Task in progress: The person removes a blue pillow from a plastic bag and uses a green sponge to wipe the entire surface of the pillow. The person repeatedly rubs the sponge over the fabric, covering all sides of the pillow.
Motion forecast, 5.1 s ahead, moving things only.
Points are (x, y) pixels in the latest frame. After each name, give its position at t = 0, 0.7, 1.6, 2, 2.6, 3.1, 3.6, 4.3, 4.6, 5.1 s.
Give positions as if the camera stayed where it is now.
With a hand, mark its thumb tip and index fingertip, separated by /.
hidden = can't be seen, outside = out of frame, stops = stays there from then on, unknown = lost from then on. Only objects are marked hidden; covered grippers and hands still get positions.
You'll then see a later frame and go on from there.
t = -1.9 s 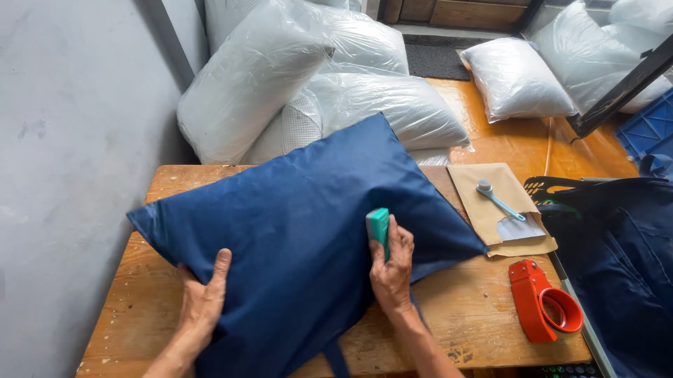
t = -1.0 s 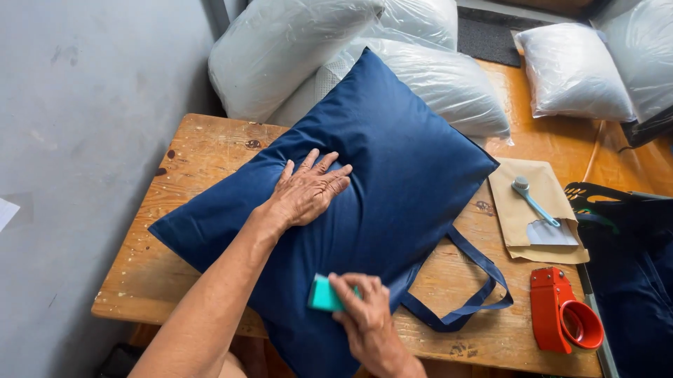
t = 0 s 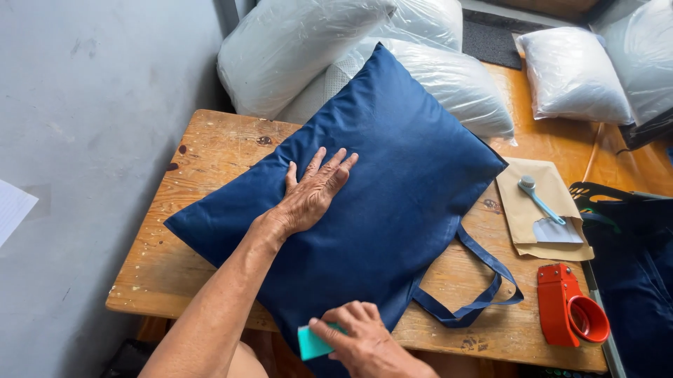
navy blue pillow with handles: (347, 205) (350, 205) (366, 200) (354, 208) (355, 206) (351, 199) (331, 206) (338, 203) (322, 217) (341, 208)
green sponge block: (318, 340) (286, 325) (306, 276) (342, 171) (267, 299) (259, 244) (301, 154) (226, 256) (313, 145) (213, 281)
left hand: (345, 169)/(357, 154) (281, 163)/(261, 145) (288, 207)/(265, 185) (287, 228)/(223, 199) (265, 295)/(260, 291) (260, 276)/(256, 265) (243, 279)/(244, 267) (249, 281)/(248, 270) (201, 278)/(227, 262) (219, 283)/(240, 273)
right hand: (330, 336)/(314, 313) (290, 327)/(283, 306) (318, 289)/(304, 263) (349, 196)/(345, 156) (277, 308)/(264, 276) (266, 260)/(265, 226) (307, 174)/(310, 150) (230, 257)/(237, 242) (308, 164)/(321, 148) (227, 272)/(206, 272)

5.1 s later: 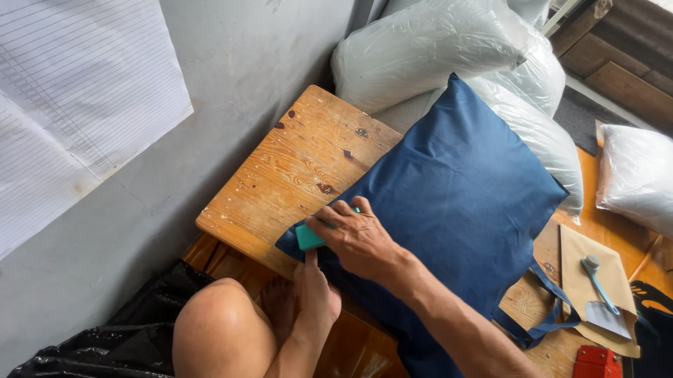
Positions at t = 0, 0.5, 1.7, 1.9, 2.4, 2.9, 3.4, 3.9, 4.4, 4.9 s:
navy blue pillow with handles: (436, 215) (436, 226) (431, 210) (444, 195) (445, 187) (440, 188) (440, 189) (431, 194) (447, 204) (434, 204)
green sponge block: (312, 235) (474, 375) (535, 268) (550, 251) (466, 247) (490, 370) (483, 351) (476, 369) (483, 336) (452, 308)
left hand: (306, 240)/(318, 239) (305, 239)/(322, 246) (406, 325)/(377, 300) (492, 347)/(473, 323) (486, 211)/(496, 185) (463, 261)/(487, 207) (463, 264)/(487, 211) (351, 138)/(316, 142) (360, 165)/(315, 187) (310, 163)/(297, 182)
right hand: (327, 233)/(310, 225) (483, 374)/(463, 353) (530, 281)/(547, 264) (539, 266)/(570, 243) (475, 260)/(472, 236) outside/(487, 348) (494, 362)/(485, 335) outside/(485, 354) (482, 336)/(483, 306) (447, 280)/(450, 290)

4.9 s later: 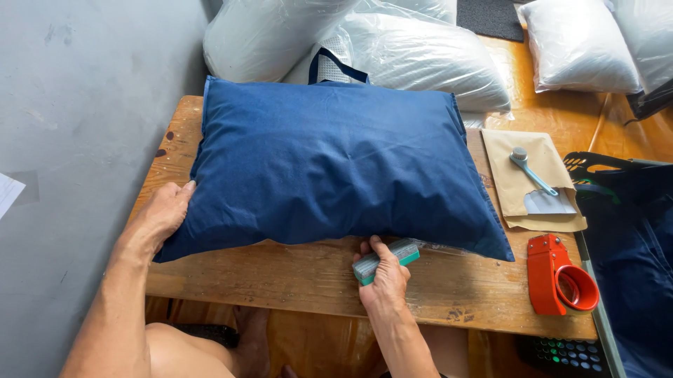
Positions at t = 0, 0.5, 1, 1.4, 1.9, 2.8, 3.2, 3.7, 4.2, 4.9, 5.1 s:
green sponge block: (386, 261) (387, 233) (388, 273) (457, 198) (352, 255) (377, 273) (299, 242) (286, 258) (254, 289) (199, 276) (209, 238)
left hand: (189, 181)/(186, 204) (196, 179)/(195, 197) (204, 166)/(184, 150) (348, 175)/(349, 137) (341, 199)/(349, 165) (312, 179)/(309, 129) (311, 181)/(303, 131) (314, 181)/(309, 133) (326, 190)/(315, 128) (343, 196)/(312, 117) (341, 196)/(309, 118)
right hand: (371, 237)/(380, 244) (374, 212)/(384, 221) (371, 256)/(379, 262) (433, 215)/(460, 191) (355, 272)/(346, 246) (386, 285)/(375, 258) (302, 256)/(300, 236) (291, 275)/(282, 241) (265, 298)/(249, 269) (187, 251)/(190, 235) (169, 265)/(167, 246)

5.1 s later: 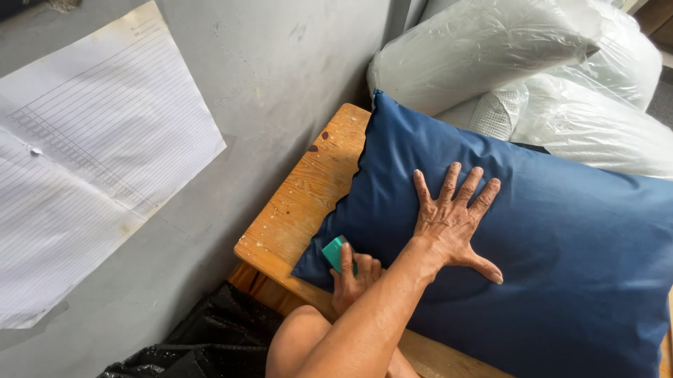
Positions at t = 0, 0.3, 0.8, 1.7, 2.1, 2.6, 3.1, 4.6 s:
navy blue pillow with handles: (500, 247) (499, 244) (503, 256) (495, 255) (491, 246) (488, 246) (485, 247) (505, 250)
green sponge block: (339, 254) (314, 257) (285, 276) (389, 317) (384, 341) (512, 344) (606, 363) (341, 322)
left hand: (510, 281)/(498, 184) (504, 280)/(494, 182) (503, 287)/(498, 187) (496, 282)/(496, 189) (491, 284)/(497, 191) (490, 281)/(499, 190) (489, 286)/(503, 192) (496, 191)/(495, 184)
right hand: (296, 264)/(302, 246) (270, 274)/(274, 249) (284, 294)/(283, 260) (393, 334)/(385, 306) (391, 359)/(384, 325) (506, 360)/(536, 333) (573, 352)/(642, 357) (335, 316)/(347, 301)

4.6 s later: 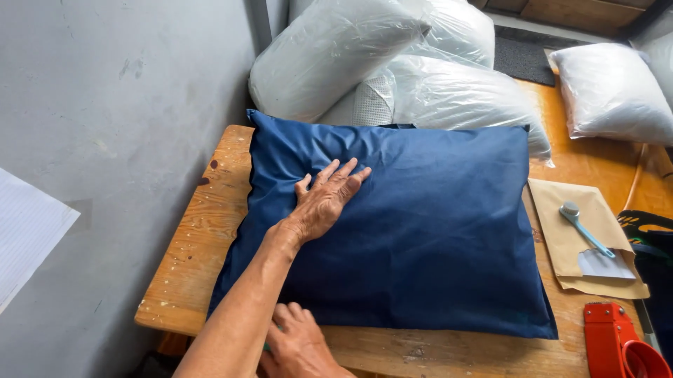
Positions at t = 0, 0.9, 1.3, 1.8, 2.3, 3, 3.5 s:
green sponge block: (267, 345) (284, 235) (247, 222) (261, 230) (283, 248) (318, 275) (513, 206)
left hand: (356, 177)/(368, 168) (261, 244)/(256, 249) (251, 235)/(247, 242) (251, 255)/(241, 259) (360, 233)/(359, 180) (329, 170)/(351, 167) (369, 229)/(353, 167)
right hand: (260, 342)/(268, 322) (280, 255)/(296, 221) (250, 246)/(248, 211) (256, 252)/(259, 217) (260, 298)/(265, 291) (312, 300)/(314, 255) (500, 216)/(516, 194)

